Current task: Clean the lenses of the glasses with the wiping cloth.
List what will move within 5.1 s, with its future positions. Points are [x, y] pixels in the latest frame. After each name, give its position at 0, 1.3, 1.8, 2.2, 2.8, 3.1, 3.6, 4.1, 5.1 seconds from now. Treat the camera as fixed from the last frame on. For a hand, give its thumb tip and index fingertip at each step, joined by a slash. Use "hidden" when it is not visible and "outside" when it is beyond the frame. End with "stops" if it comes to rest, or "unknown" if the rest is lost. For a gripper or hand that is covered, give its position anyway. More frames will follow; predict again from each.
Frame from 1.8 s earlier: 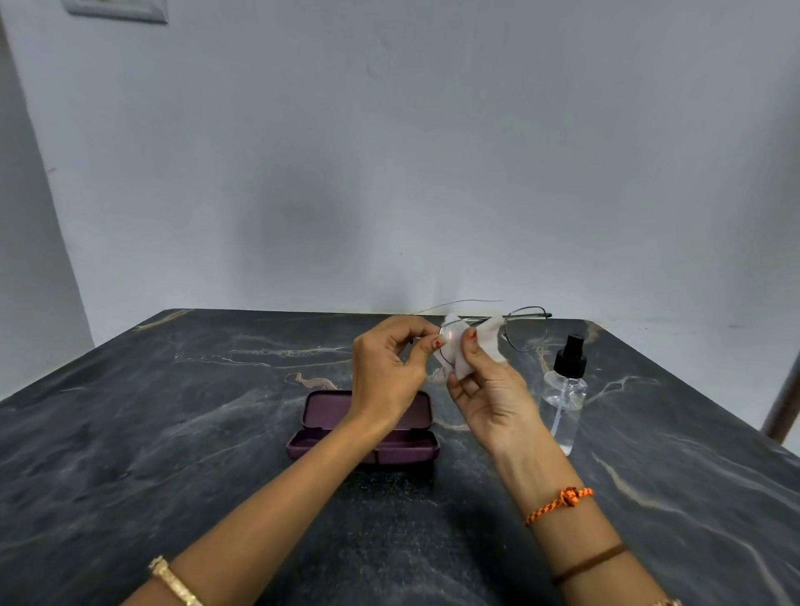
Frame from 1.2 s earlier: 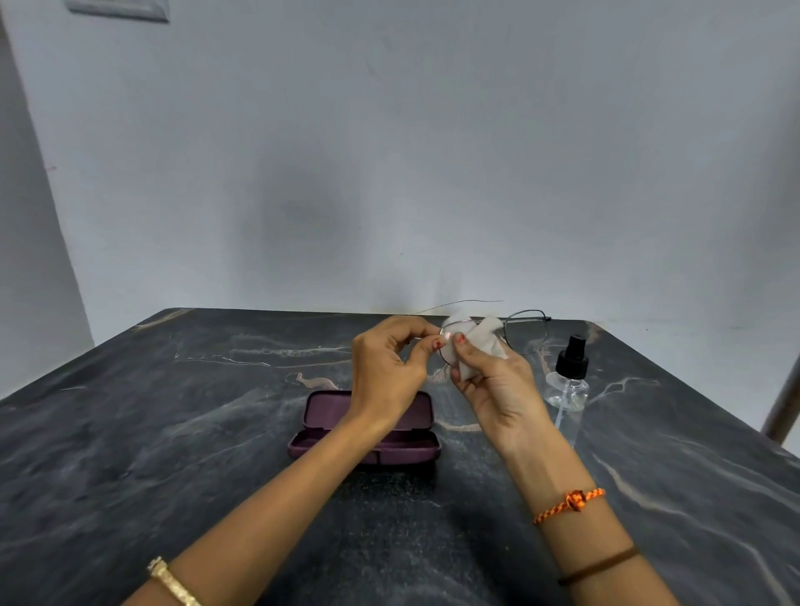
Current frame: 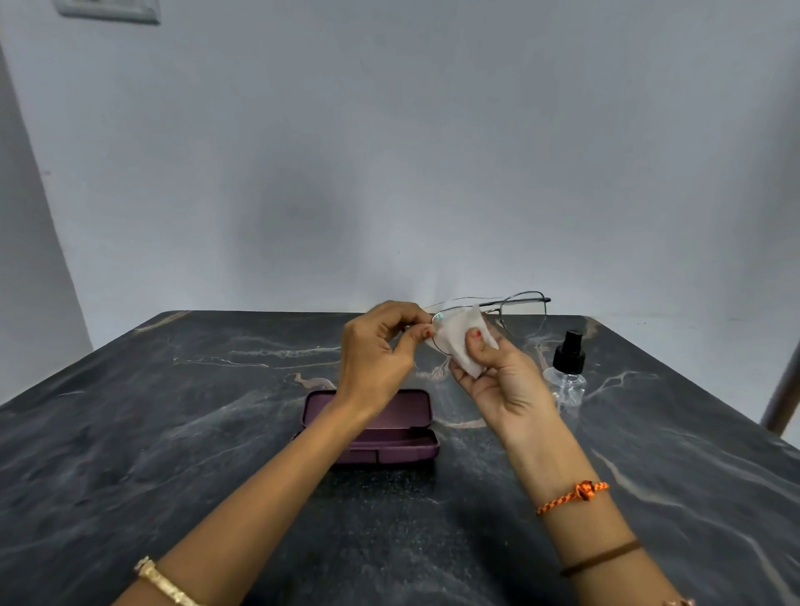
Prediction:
thin metal-framed glasses: [491, 315] [498, 323] [501, 308] [502, 318] [501, 313] [494, 312] [494, 326] [492, 319] [464, 315]
white wiping cloth: [462, 337] [462, 340] [478, 333] [470, 343] [469, 333] [465, 345] [464, 345] [470, 343] [455, 355]
left hand: [426, 328]/[435, 321] [434, 339]/[434, 335] [439, 338]/[438, 331] [439, 339]/[438, 331] [445, 346]/[442, 343] [426, 335]/[427, 330] [438, 339]/[431, 338] [432, 340]/[430, 335] [392, 315]/[398, 309]
right hand: [458, 330]/[463, 317] [448, 330]/[457, 316] [478, 313]/[479, 314] [454, 328]/[463, 310] [459, 320]/[458, 311] [451, 337]/[465, 308] [450, 329]/[449, 316] [466, 321]/[465, 322] [440, 350]/[449, 317]

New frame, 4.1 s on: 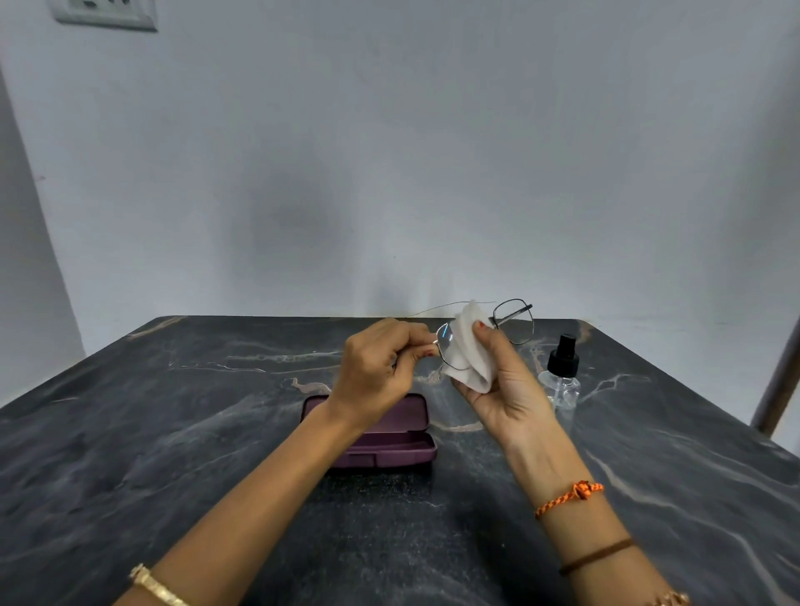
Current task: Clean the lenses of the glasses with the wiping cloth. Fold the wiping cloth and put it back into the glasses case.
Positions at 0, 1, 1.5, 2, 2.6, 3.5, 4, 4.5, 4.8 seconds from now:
thin metal-framed glasses: [488, 324] [462, 318] [461, 315] [448, 309] [405, 305] [420, 323] [434, 338] [423, 331] [427, 329]
white wiping cloth: [468, 347] [452, 359] [451, 360] [439, 359] [454, 398] [463, 439] stops
left hand: [429, 344]/[427, 339] [390, 319]/[395, 314] [392, 328]/[394, 304] [376, 334]/[376, 328] [339, 322]/[338, 317] [345, 324]/[345, 320] [353, 331]/[358, 325] [348, 320]/[344, 291] [362, 318]/[362, 300]
right hand: [462, 326]/[462, 326] [437, 354]/[446, 322] [438, 351]/[461, 308] [427, 346]/[450, 306] [457, 383]/[459, 365] [493, 321]/[478, 326] [488, 316]/[482, 323] [479, 322]/[470, 323] [478, 323]/[470, 321]

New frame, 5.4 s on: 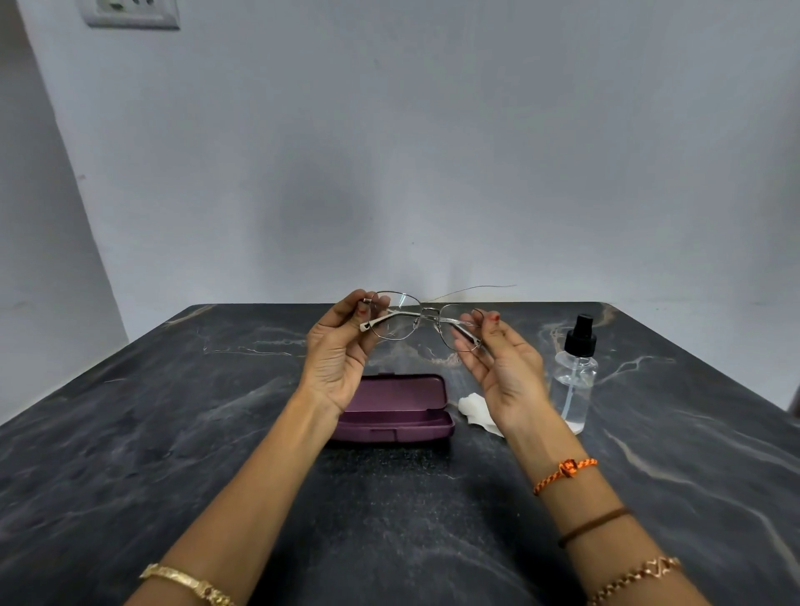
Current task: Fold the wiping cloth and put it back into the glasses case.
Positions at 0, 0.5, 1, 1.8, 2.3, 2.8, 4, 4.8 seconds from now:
thin metal-framed glasses: [430, 316] [416, 335] [387, 380] [255, 459] [243, 462] [249, 464] stops
white wiping cloth: [479, 414] [479, 414] [479, 414] [479, 414] [479, 414] [479, 414] [476, 410] [477, 372]
left hand: [371, 313]/[372, 297] [358, 327]/[367, 323] [334, 382]/[339, 375] [210, 448]/[221, 438] [228, 416]/[226, 414] [240, 401]/[241, 406] [394, 417]/[395, 395] [394, 403]/[397, 381]
right hand: [480, 312]/[471, 314] [466, 326]/[459, 331] [437, 355]/[435, 368] [327, 447]/[323, 431] [309, 463]/[307, 434] [304, 458]/[301, 427] [476, 411]/[489, 403] [487, 366]/[483, 370]

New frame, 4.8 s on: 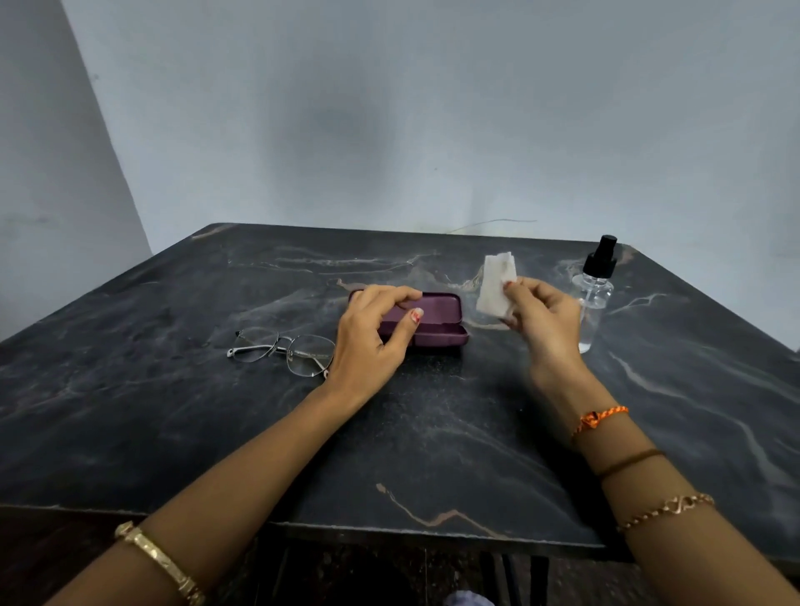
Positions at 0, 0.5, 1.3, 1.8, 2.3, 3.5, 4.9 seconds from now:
white wiping cloth: [496, 285] [438, 272] [407, 278] [422, 285] [416, 296] [408, 305] [404, 334]
left hand: [415, 309]/[419, 289] [411, 290]/[419, 273] [398, 289]/[406, 291] [420, 308]/[424, 289] [418, 295]/[415, 288] [366, 288]/[368, 281] [352, 328]/[366, 324]
right hand: [505, 283]/[502, 286] [441, 272]/[445, 264] [409, 301]/[413, 281] [429, 278]/[421, 281] [422, 289]/[413, 289] [451, 308]/[451, 299] [448, 326]/[443, 324]

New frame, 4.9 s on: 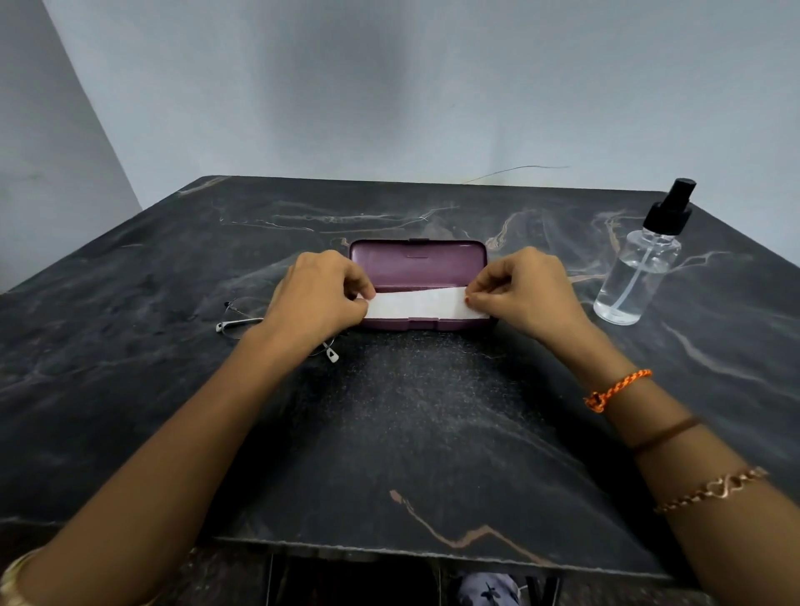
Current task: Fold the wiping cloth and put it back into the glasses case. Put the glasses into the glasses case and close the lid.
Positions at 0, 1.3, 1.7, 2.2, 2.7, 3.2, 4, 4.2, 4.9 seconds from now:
thin metal-framed glasses: [256, 326] [256, 326] [256, 326] [256, 326] [268, 328] [268, 321] [452, 254] [446, 264] [433, 298]
white wiping cloth: [419, 304] [438, 313] [444, 313] stops
left hand: [358, 297]/[374, 292] [394, 299]/[420, 283] [392, 273]/[406, 258] [222, 251]/[220, 254] [220, 304]/[246, 297] [232, 302]/[248, 293] [381, 261]/[385, 238] [380, 274]/[384, 256] [361, 307]/[375, 292]
right hand: [471, 294]/[464, 292] [482, 283]/[463, 279] [465, 260]/[457, 240] [367, 329]/[372, 321] [359, 339]/[363, 327] [351, 327]/[356, 331] [517, 240]/[508, 256] [509, 251]/[501, 264] [491, 287]/[489, 291]

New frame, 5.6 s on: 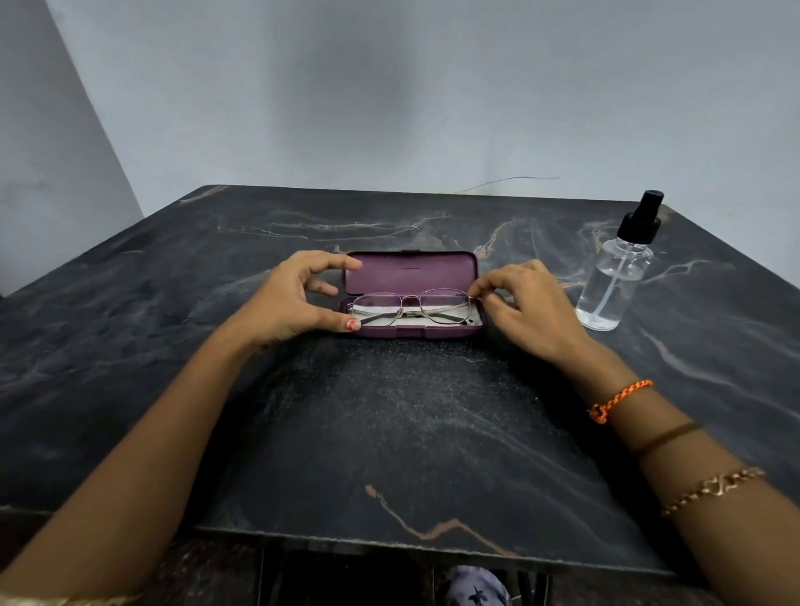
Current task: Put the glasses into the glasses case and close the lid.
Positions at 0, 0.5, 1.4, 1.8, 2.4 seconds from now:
left hand: [360, 324]/[365, 261] [361, 326]/[357, 248] [380, 334]/[391, 275] [388, 330]/[394, 274] [387, 330]/[394, 277]
right hand: [485, 287]/[466, 292] [438, 322]/[487, 234] [443, 336]/[430, 282] [433, 330]/[425, 272] [431, 331]/[425, 277]

